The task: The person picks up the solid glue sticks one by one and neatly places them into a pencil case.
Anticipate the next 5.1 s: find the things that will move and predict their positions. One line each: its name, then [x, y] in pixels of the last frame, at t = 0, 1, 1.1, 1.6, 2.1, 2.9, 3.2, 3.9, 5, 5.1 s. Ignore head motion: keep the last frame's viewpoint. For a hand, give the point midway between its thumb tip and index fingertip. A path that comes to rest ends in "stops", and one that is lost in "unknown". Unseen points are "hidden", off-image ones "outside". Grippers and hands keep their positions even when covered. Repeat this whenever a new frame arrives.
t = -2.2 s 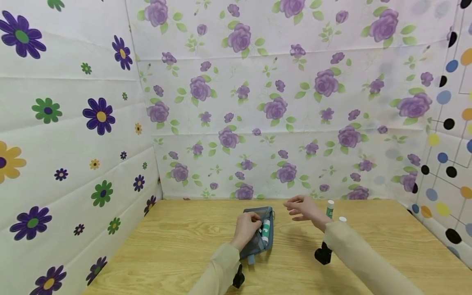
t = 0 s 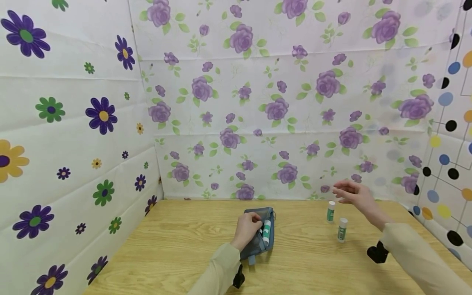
green and white glue stick: [342, 229] [342, 229] [342, 229] [342, 229] [342, 229] [342, 228] [342, 229] [340, 228] [333, 222] [332, 221]
right hand: [329, 187] [343, 203] [343, 205] [343, 209] [340, 215] [338, 221] [337, 223] [336, 221] [329, 214] [328, 214]

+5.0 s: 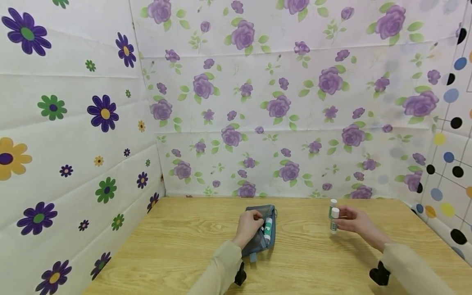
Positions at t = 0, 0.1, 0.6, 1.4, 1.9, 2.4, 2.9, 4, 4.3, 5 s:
green and white glue stick: [334, 220] [333, 220] [330, 218] [316, 215] [312, 214] [308, 215] [303, 215] [295, 218] [293, 219] [288, 221]
right hand: [331, 212] [330, 212] [325, 211] [311, 209] [306, 208] [303, 208] [299, 209] [290, 210] [289, 210] [284, 212]

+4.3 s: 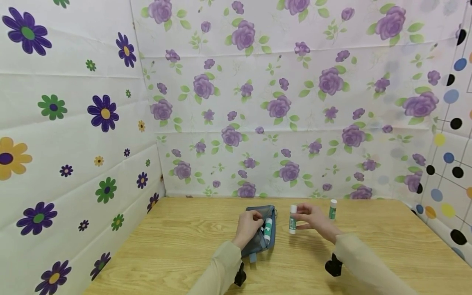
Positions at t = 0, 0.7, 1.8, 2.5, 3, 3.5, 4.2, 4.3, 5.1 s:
green and white glue stick: [293, 220] [289, 221] [275, 229] [273, 229] [272, 231] [269, 232] stops
right hand: [289, 211] [285, 213] [271, 220] [270, 222] [267, 224] [267, 227] [265, 228] [265, 228] [276, 220]

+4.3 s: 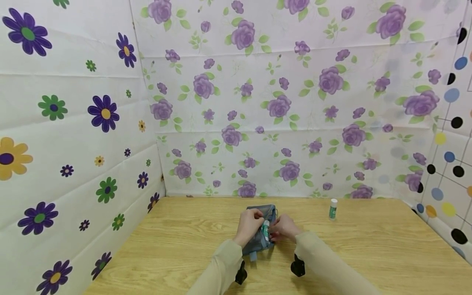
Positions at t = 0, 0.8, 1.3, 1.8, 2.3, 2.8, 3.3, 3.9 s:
right hand: [265, 228] [276, 220] [286, 216] [294, 213] [301, 213] [307, 214] [314, 214] [324, 211]

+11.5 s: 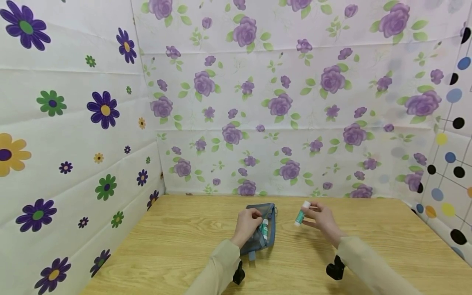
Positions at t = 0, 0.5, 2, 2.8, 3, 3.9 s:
green and white glue stick: [302, 214] [295, 215] [276, 225] [272, 228] stops
right hand: [300, 204] [292, 205] [272, 214] [267, 220] stops

